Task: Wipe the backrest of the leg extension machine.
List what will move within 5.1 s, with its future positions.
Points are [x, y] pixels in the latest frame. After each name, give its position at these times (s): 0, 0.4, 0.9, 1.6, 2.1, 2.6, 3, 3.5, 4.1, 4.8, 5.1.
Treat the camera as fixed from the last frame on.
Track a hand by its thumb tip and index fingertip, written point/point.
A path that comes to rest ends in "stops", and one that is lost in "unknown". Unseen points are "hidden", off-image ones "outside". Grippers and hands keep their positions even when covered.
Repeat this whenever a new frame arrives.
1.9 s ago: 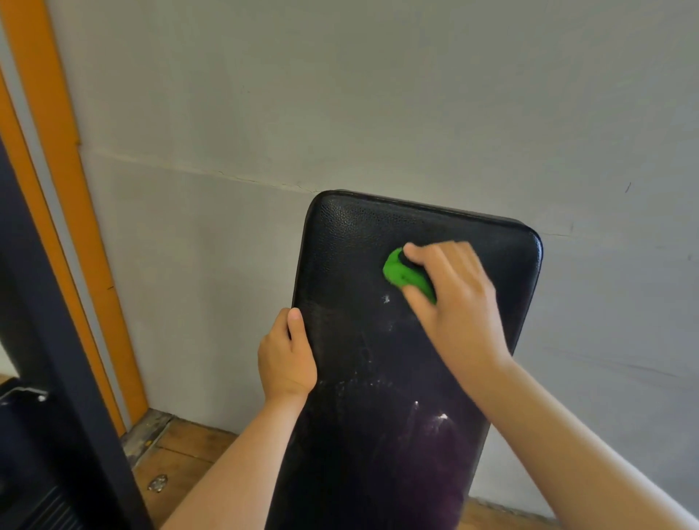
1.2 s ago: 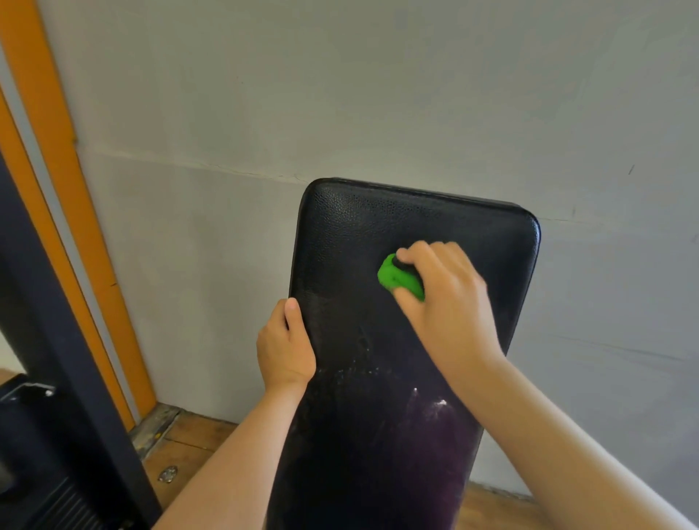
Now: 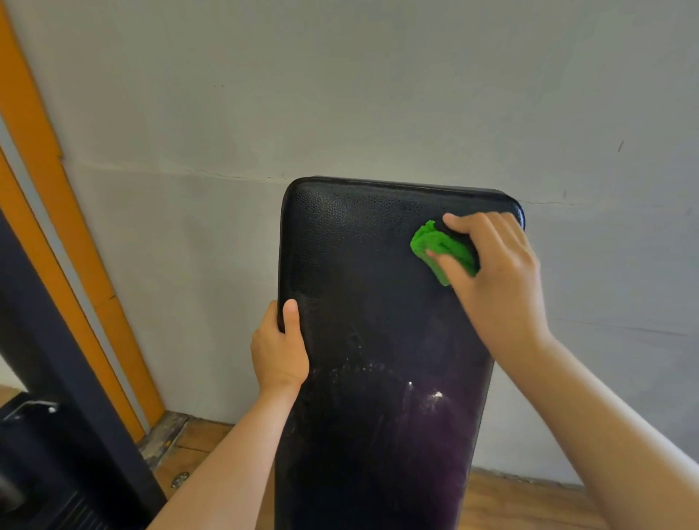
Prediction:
green and black cleaning cloth: [442, 251] [417, 357] [489, 272] [497, 284] [481, 405] [511, 325] [483, 433] [487, 393] [458, 414] [453, 376] [420, 451]
left hand: [284, 300]/[299, 316] [282, 300]/[298, 315] [280, 301]/[297, 314] [279, 299]/[298, 323] [279, 301]/[293, 326] stops
right hand: [436, 251]/[451, 223] [413, 362]/[414, 335] [485, 270]/[498, 250] [488, 281]/[502, 255] [466, 412]/[480, 385] [497, 319]/[516, 309] [466, 429]/[487, 418] [476, 367]/[494, 373] [440, 415]/[465, 405] [439, 371]/[467, 366] [403, 456]/[427, 438]

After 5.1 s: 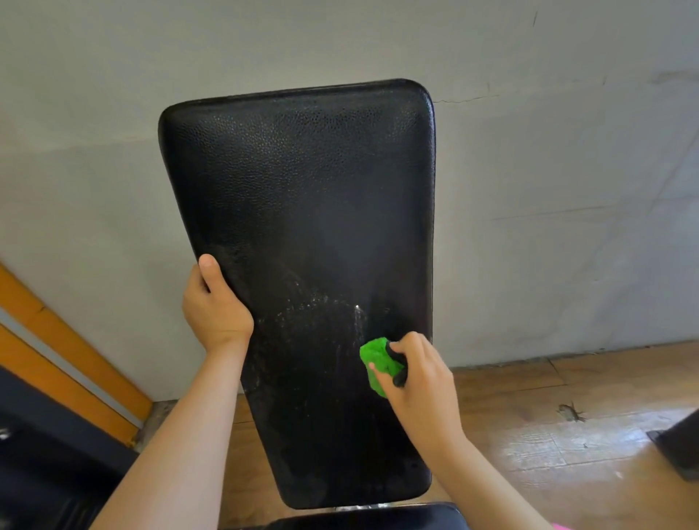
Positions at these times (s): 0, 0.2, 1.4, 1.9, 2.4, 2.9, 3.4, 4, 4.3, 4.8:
green and black cleaning cloth: [382, 365] [382, 333] [378, 287] [361, 361] [359, 288] [335, 340] [332, 299] [321, 286] [315, 280] [291, 308]
right hand: [369, 374]/[386, 352] [371, 336]/[389, 316] [364, 286]/[388, 270] [356, 371]/[367, 344] [344, 285]/[369, 272] [324, 340]/[339, 318] [320, 300]/[341, 282] [307, 282]/[329, 264] [303, 280]/[326, 266] [281, 310]/[296, 289]

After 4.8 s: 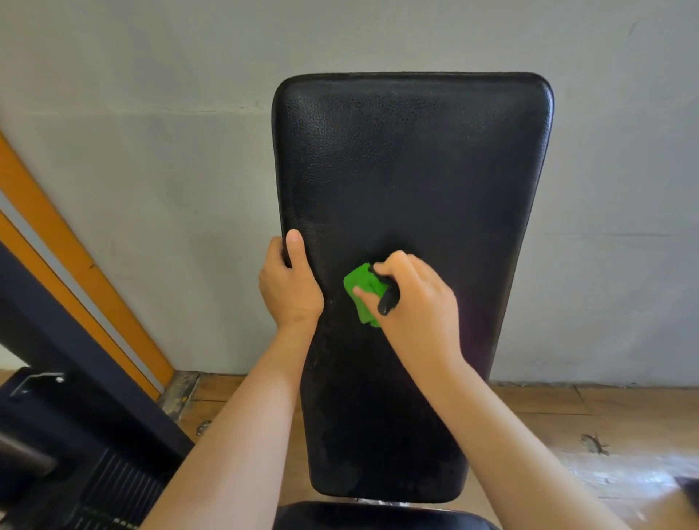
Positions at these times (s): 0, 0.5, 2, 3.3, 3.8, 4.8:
green and black cleaning cloth: [369, 293] [360, 271] [396, 372] [310, 320] [280, 226] [332, 269]
left hand: [287, 231]/[303, 256] [287, 230]/[303, 258] [392, 346]/[410, 349] [314, 307]/[295, 316] [284, 211]/[258, 215] [338, 253]/[320, 260]
right hand: [358, 293]/[378, 274] [355, 273]/[373, 254] [426, 341]/[445, 310] [455, 208]/[441, 163] stops

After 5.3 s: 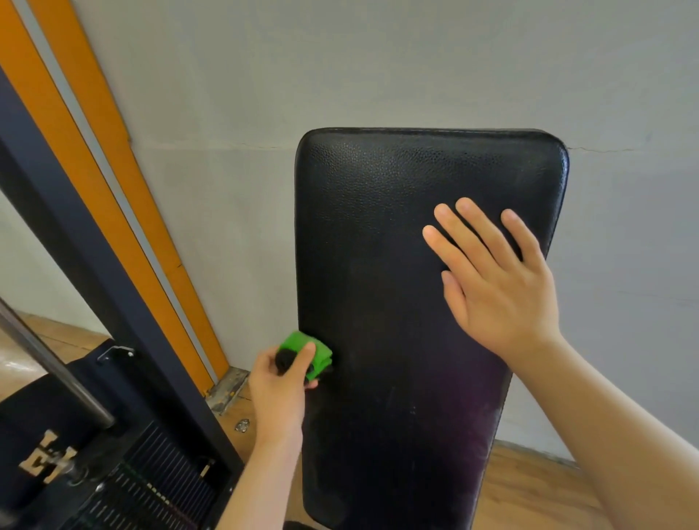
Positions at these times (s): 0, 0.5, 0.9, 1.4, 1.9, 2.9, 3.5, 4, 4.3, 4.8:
green and black cleaning cloth: [304, 357] [291, 388] [311, 359] [324, 413] [316, 328] [385, 381] [383, 441] [411, 447] [413, 457] [451, 440]
left hand: [309, 345]/[298, 343] [296, 375]/[286, 371] [316, 345]/[304, 345] [333, 397]/[315, 404] [324, 312]/[307, 317] [397, 368]/[378, 369] [388, 420]/[373, 427] [422, 432]/[405, 436] [419, 437]/[404, 445] [468, 427]/[444, 431]

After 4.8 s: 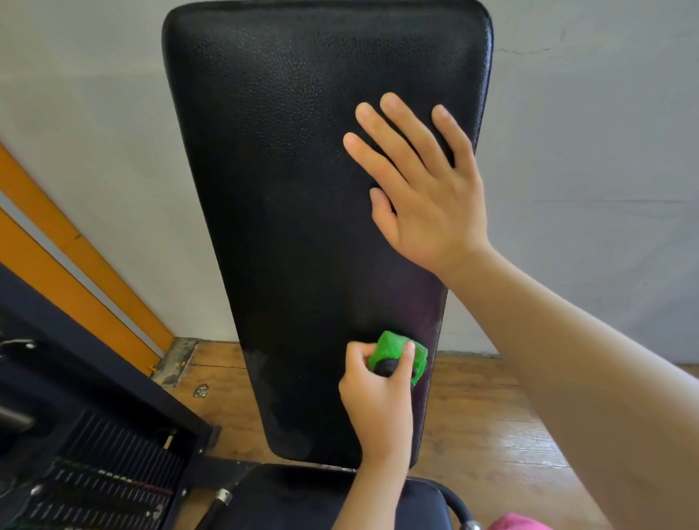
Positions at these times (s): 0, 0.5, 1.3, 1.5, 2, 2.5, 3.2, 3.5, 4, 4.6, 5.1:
green and black cleaning cloth: [398, 358] [399, 355] [406, 362] [425, 307] [387, 373] [422, 365] [461, 292] [440, 374] [472, 261] [442, 394] [435, 365]
left hand: [412, 343]/[390, 352] [413, 342]/[396, 344] [421, 345]/[400, 353] [446, 295]/[418, 298] [399, 365]/[386, 361] [355, 359]/[364, 352] [229, 302]/[253, 301] [229, 303]/[253, 304] [231, 302]/[253, 305] [231, 302]/[253, 309] [231, 303]/[253, 312]
right hand: [382, 172]/[357, 120] [383, 172]/[357, 121] [384, 174]/[358, 122] [387, 189]/[355, 138] [384, 415]/[391, 369] [405, 377]/[420, 348] [454, 297]/[471, 266] [435, 379]/[439, 353] [471, 259]/[486, 232] [437, 394]/[445, 377] [428, 362]/[446, 362]

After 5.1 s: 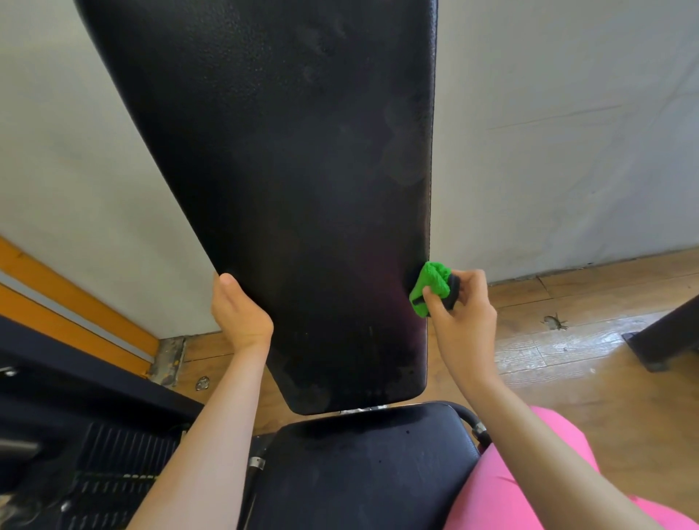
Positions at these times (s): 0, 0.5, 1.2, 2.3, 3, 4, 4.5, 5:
green and black cleaning cloth: [434, 290] [410, 318] [388, 349] [325, 319] [310, 346] [255, 335] [236, 336] [266, 374]
left hand: [223, 277]/[248, 281] [219, 275]/[244, 286] [220, 275]/[236, 281] [252, 328]/[263, 321] [251, 320]/[268, 310] [246, 300]/[266, 305] [247, 297]/[261, 314] [249, 295]/[252, 290]
right hand: [426, 290]/[443, 285] [404, 317]/[423, 318] [388, 340]/[402, 343] [323, 314]/[339, 313] [307, 341]/[322, 336] [251, 331]/[267, 327] [231, 331]/[251, 325] [261, 369]/[279, 361]

